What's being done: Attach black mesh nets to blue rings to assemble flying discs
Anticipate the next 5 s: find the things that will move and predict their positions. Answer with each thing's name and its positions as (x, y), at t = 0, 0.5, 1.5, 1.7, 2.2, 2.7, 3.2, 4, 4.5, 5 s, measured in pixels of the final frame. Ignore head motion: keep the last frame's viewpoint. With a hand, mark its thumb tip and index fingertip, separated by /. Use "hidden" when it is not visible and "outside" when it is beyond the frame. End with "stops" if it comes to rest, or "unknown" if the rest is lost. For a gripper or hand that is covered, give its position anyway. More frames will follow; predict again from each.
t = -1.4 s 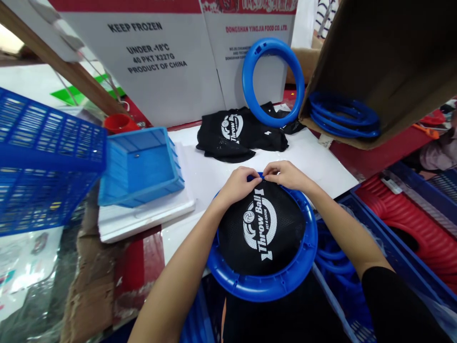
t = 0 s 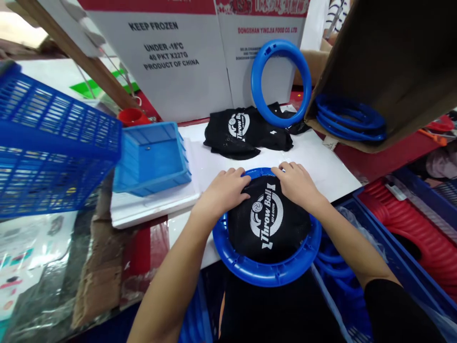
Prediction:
left hand: (246, 196)/(246, 189) (243, 184)/(241, 187) (243, 180)/(242, 177) (243, 181)/(242, 181) (242, 182)/(243, 182) (249, 176)/(252, 180) (248, 180)/(251, 180) (238, 194)/(226, 191) (261, 202)/(258, 192) (249, 184)/(249, 188)
right hand: (285, 177)/(272, 174) (265, 182)/(263, 182) (267, 174)/(268, 178) (267, 174)/(268, 178) (269, 172)/(266, 178) (258, 174)/(259, 178) (261, 172)/(258, 177) (297, 210)/(297, 206) (286, 194)/(287, 191) (281, 182)/(281, 183)

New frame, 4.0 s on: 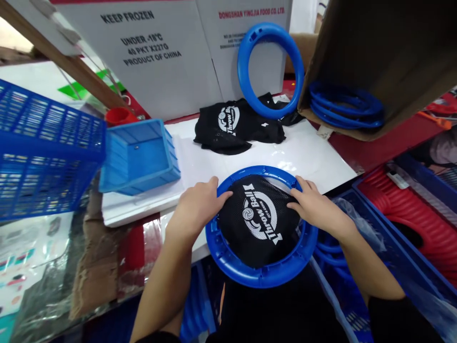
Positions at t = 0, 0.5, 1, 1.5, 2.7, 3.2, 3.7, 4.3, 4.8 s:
left hand: (228, 189)/(217, 186) (252, 196)/(250, 187) (239, 179)/(239, 182) (238, 180)/(239, 174) (245, 177)/(246, 180) (243, 181)/(245, 176) (241, 179)/(244, 181) (241, 180)/(247, 182) (251, 175)/(253, 179)
right hand: (289, 203)/(290, 199) (277, 187)/(279, 184) (272, 175)/(272, 176) (271, 173)/(273, 177) (260, 172)/(263, 174) stops

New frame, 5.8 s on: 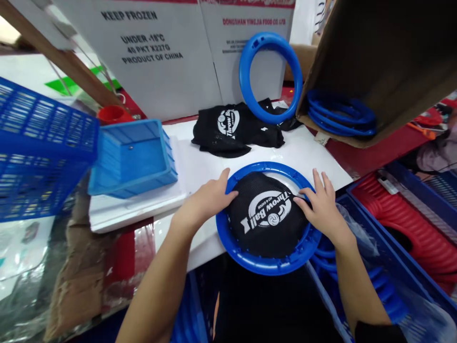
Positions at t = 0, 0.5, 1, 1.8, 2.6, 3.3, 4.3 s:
blue plastic ring: (269, 218) (257, 245) (262, 232) stops
black Throw Ball mesh net: (266, 214) (257, 244) (261, 233) stops
left hand: (235, 193)/(230, 173) (247, 215)/(242, 201) (247, 208)/(236, 201) (236, 187)/(234, 189) (245, 201)/(239, 198) (245, 201)/(237, 202) (235, 188)/(237, 189)
right hand: (295, 198)/(298, 197) (273, 209)/(279, 202) (280, 189)/(284, 190) (283, 184)/(287, 185) (285, 185)/(285, 188) (288, 187)/(291, 191) (277, 187)/(277, 187)

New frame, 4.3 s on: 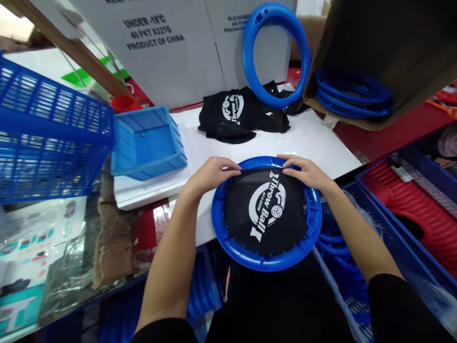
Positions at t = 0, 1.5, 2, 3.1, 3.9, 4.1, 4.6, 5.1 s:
left hand: (241, 171)/(243, 173) (241, 168)/(243, 169) (257, 183)/(257, 174) (250, 163)/(250, 168) (247, 163)/(248, 168) (248, 161)/(250, 166) (255, 163)/(260, 164) (252, 161)/(260, 165)
right hand: (282, 171)/(282, 171) (284, 165)/(283, 171) (272, 177)/(268, 177) (275, 163)/(273, 166) (276, 162)/(274, 168) (273, 161)/(272, 168) (266, 162)/(267, 164) (266, 160)/(266, 162)

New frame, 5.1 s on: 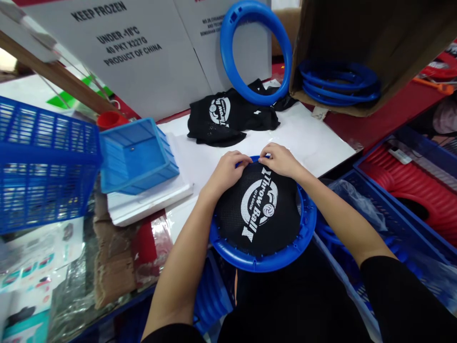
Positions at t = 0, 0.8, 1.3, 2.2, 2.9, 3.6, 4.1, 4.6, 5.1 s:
blue plastic ring: (263, 213) (262, 213) (258, 204) (271, 226) (268, 222) (268, 218) stops
black Throw Ball mesh net: (258, 208) (259, 207) (258, 200) (270, 220) (268, 217) (268, 213) stops
left hand: (245, 162)/(253, 165) (251, 166)/(253, 166) (225, 172)/(220, 178) (259, 183)/(260, 177) (248, 176)/(247, 180) (245, 172)/(244, 175) (244, 170)/(245, 174) (245, 171)/(248, 173) (244, 170)/(248, 171)
right hand: (259, 159)/(260, 161) (265, 158)/(262, 160) (291, 193)/(289, 182) (278, 182)/(278, 183) (274, 170)/(271, 170) (271, 166)/(269, 169) stops

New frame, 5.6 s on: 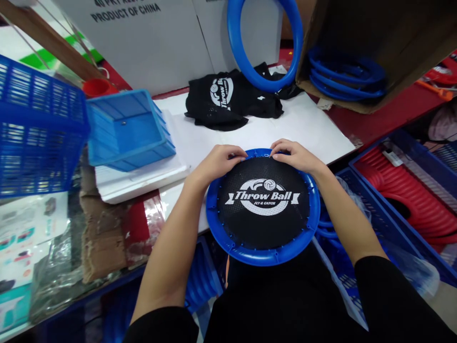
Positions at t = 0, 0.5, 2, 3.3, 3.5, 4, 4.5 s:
blue plastic ring: (263, 207) (263, 208) (263, 211) (261, 210) (258, 211) (256, 196) (256, 195)
black Throw Ball mesh net: (263, 202) (263, 203) (262, 205) (261, 204) (259, 205) (256, 190) (256, 188)
left hand: (243, 158)/(248, 160) (245, 155)/(252, 158) (252, 157)/(255, 160) (246, 158)/(258, 160) (254, 163)/(257, 159) (262, 171)/(262, 153) (262, 172)/(260, 152)
right hand: (273, 157)/(270, 159) (274, 156)/(267, 160) (260, 161)/(261, 162) (261, 154)/(259, 156) (262, 153)/(256, 152) (277, 97)/(271, 96) (307, 77)/(314, 55)

